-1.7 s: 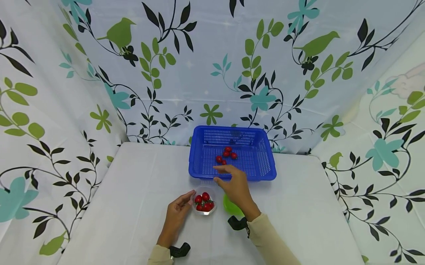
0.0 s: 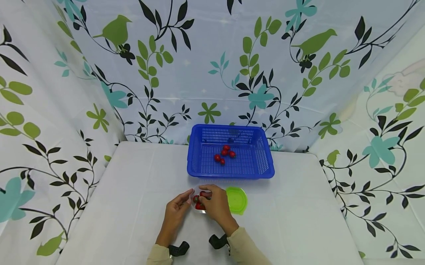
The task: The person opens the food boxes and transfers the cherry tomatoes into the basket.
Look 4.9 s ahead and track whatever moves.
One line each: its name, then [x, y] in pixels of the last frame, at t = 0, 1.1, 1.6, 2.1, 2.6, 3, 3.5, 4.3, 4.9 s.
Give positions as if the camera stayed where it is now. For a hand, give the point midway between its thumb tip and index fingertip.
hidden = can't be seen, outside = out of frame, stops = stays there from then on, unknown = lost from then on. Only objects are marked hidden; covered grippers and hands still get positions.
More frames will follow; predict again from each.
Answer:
red cherry tomato: [196, 199] [196, 199] [196, 198] [196, 198] [197, 199] [196, 198] [198, 193] [209, 174] [217, 162]
right hand: [197, 192] [192, 198] [192, 199] [192, 198] [191, 198] [192, 197] [195, 192] [206, 174] [215, 162]

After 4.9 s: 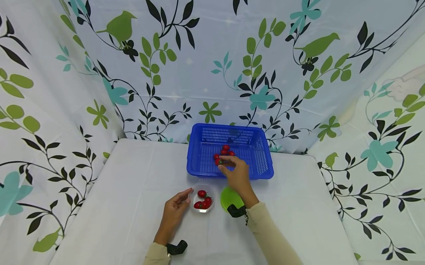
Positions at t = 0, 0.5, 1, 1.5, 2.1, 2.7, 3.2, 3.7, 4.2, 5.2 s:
red cherry tomato: [218, 161] [224, 153] [228, 149] [228, 146] [225, 148] [224, 150] [224, 153] [225, 157] stops
right hand: [216, 161] [222, 154] [226, 149] [228, 146] [226, 147] [225, 151] [224, 154] [223, 154] [219, 145] [210, 175]

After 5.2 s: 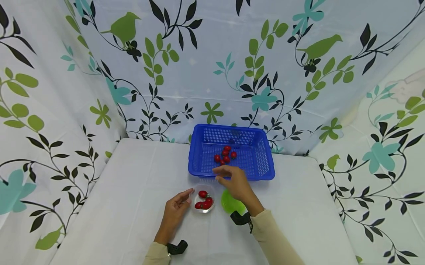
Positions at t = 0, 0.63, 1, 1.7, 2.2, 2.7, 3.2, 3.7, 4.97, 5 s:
red cherry tomato: [205, 205] [205, 205] [202, 206] [198, 204] [197, 204] [197, 204] [196, 202] [198, 200] [213, 177] [213, 176]
right hand: [211, 175] [201, 199] [198, 203] [194, 203] [194, 202] [193, 200] [193, 203] [195, 200] [208, 177] [208, 176]

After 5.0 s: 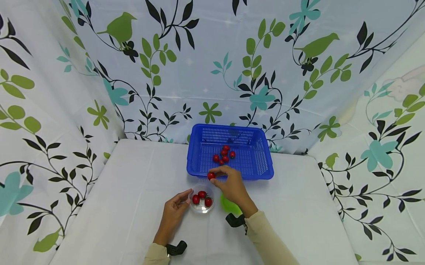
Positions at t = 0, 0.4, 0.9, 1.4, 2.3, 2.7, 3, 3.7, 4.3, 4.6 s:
red cherry tomato: [212, 176] [216, 167] [220, 156] [224, 148] [229, 141] [230, 142] [232, 143] [233, 146] [235, 150] [235, 151]
right hand: [206, 176] [211, 167] [216, 155] [221, 148] [225, 141] [227, 142] [229, 144] [230, 146] [233, 150] [232, 151]

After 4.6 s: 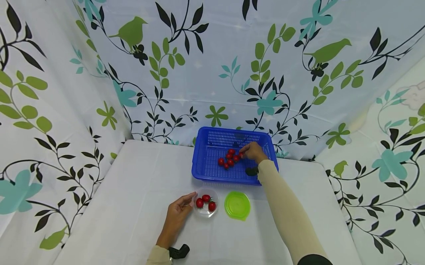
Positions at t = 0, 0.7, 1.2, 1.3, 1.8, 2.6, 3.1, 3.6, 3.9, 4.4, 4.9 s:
right hand: [238, 155] [237, 153] [229, 149] [228, 149] [223, 159] [212, 181] [205, 191] [200, 196] [198, 199] stops

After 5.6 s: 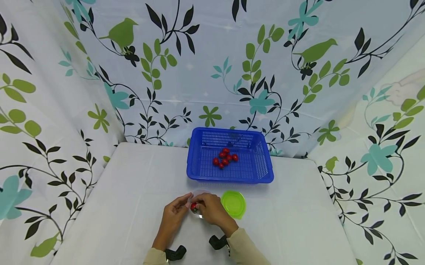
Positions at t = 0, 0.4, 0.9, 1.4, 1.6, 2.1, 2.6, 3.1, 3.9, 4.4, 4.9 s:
red cherry tomato: [194, 208] [195, 208] [194, 209] [196, 206] [198, 203] [202, 192] [209, 178] [217, 165] [227, 152] [232, 149] [233, 148]
right hand: [191, 203] [191, 207] [191, 210] [193, 206] [195, 203] [200, 191] [207, 178] [216, 165] [226, 152] [231, 148] [233, 147]

